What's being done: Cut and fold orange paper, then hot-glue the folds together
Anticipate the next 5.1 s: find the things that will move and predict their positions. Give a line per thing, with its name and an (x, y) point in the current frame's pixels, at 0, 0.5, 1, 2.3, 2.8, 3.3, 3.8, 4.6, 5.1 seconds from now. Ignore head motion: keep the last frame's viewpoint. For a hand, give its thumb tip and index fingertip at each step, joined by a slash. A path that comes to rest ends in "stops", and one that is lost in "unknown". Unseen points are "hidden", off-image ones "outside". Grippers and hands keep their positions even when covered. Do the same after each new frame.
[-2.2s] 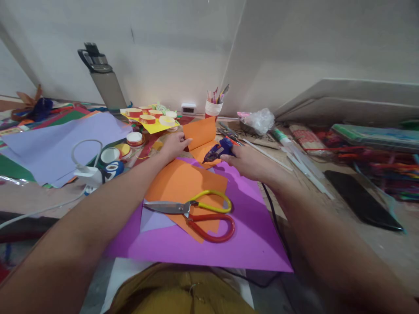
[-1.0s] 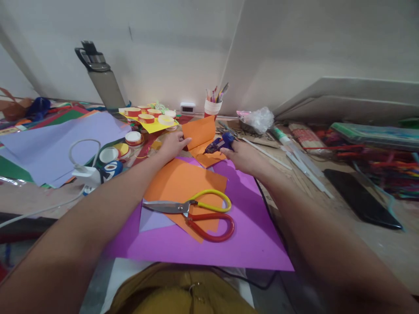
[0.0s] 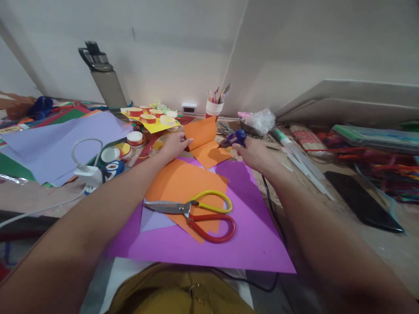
blue hot glue gun: (235, 139) (229, 136) (232, 137) (234, 141) (225, 145) (227, 142) (217, 144) (213, 144) (227, 142)
right hand: (234, 144)/(234, 146) (226, 142)/(227, 142) (231, 143)/(232, 142) (232, 147)/(235, 150) (225, 150)/(226, 152) (227, 149)/(228, 151) (217, 149)/(217, 149) (213, 149)/(212, 145) (224, 148)/(224, 153)

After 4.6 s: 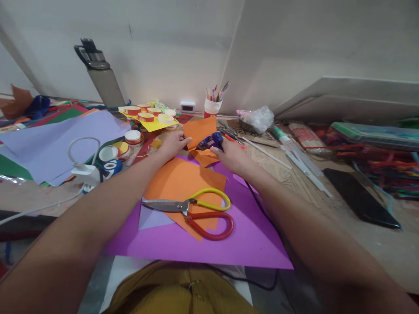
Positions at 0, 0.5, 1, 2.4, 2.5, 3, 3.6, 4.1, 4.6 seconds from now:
blue hot glue gun: (212, 142) (226, 140) hidden (246, 141) (245, 142) (239, 142) stops
folded orange paper: (199, 137) (201, 140) (202, 140) (205, 148) (206, 147) (206, 146) (202, 145) stops
left hand: (191, 139)/(185, 144) (191, 138)/(187, 142) (191, 139)/(189, 142) (193, 150)/(191, 153) (193, 151)/(193, 153) (191, 158)/(200, 154) (197, 166)/(202, 160) (198, 161)/(202, 147) (201, 166)/(199, 143)
right hand: (212, 147)/(211, 144) (223, 146)/(223, 151) unknown

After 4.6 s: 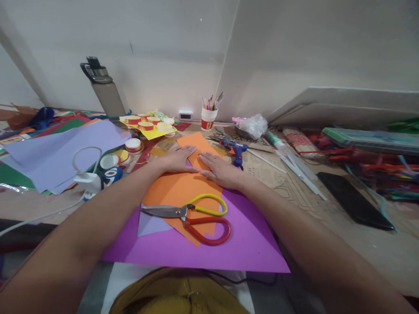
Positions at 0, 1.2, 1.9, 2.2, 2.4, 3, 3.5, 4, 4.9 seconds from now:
left hand: (199, 172)/(197, 149) (196, 169)/(191, 147) (203, 177)/(202, 154) (201, 173)/(200, 153) (200, 155)/(198, 151) (207, 170)/(204, 151) (203, 159)/(202, 153) (210, 161)/(207, 147) (209, 167)/(207, 149)
right hand: (199, 171)/(198, 157) (205, 171)/(209, 157) (206, 172)/(212, 162) (205, 170)/(207, 158) (204, 171)/(205, 158) (204, 173)/(204, 161) (203, 173)/(205, 162) (201, 174)/(207, 163) (211, 167)/(211, 169)

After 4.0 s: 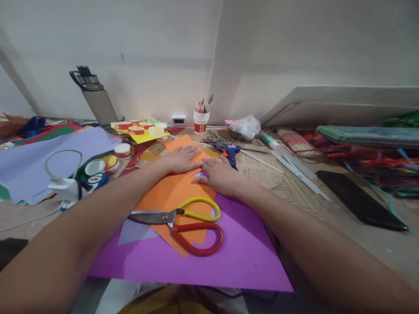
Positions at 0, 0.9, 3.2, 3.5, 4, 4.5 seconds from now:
blue hot glue gun: (228, 151) (228, 151) hidden (234, 140) (232, 132) (215, 148)
left hand: (203, 164)/(201, 151) (203, 171)/(201, 153) (189, 164)/(189, 166) (188, 163)/(189, 165) (190, 164)/(190, 165) (187, 157)/(185, 161)
right hand: (193, 178)/(201, 167) (204, 171)/(204, 173) unknown

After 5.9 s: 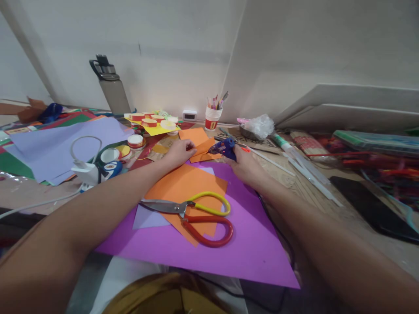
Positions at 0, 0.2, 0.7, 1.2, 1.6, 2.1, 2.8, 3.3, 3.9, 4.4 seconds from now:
blue hot glue gun: (225, 147) (230, 146) (233, 145) (235, 146) (231, 144) (234, 145) (225, 148) (227, 149) (236, 147) (230, 146)
right hand: (226, 157)/(226, 153) (230, 155)/(230, 150) (233, 154)/(233, 151) (237, 155)/(238, 153) (233, 152)/(233, 149) (238, 156)/(236, 153) (227, 156)/(227, 154) (230, 158)/(230, 157) (240, 157)/(239, 155) (232, 155)/(231, 153)

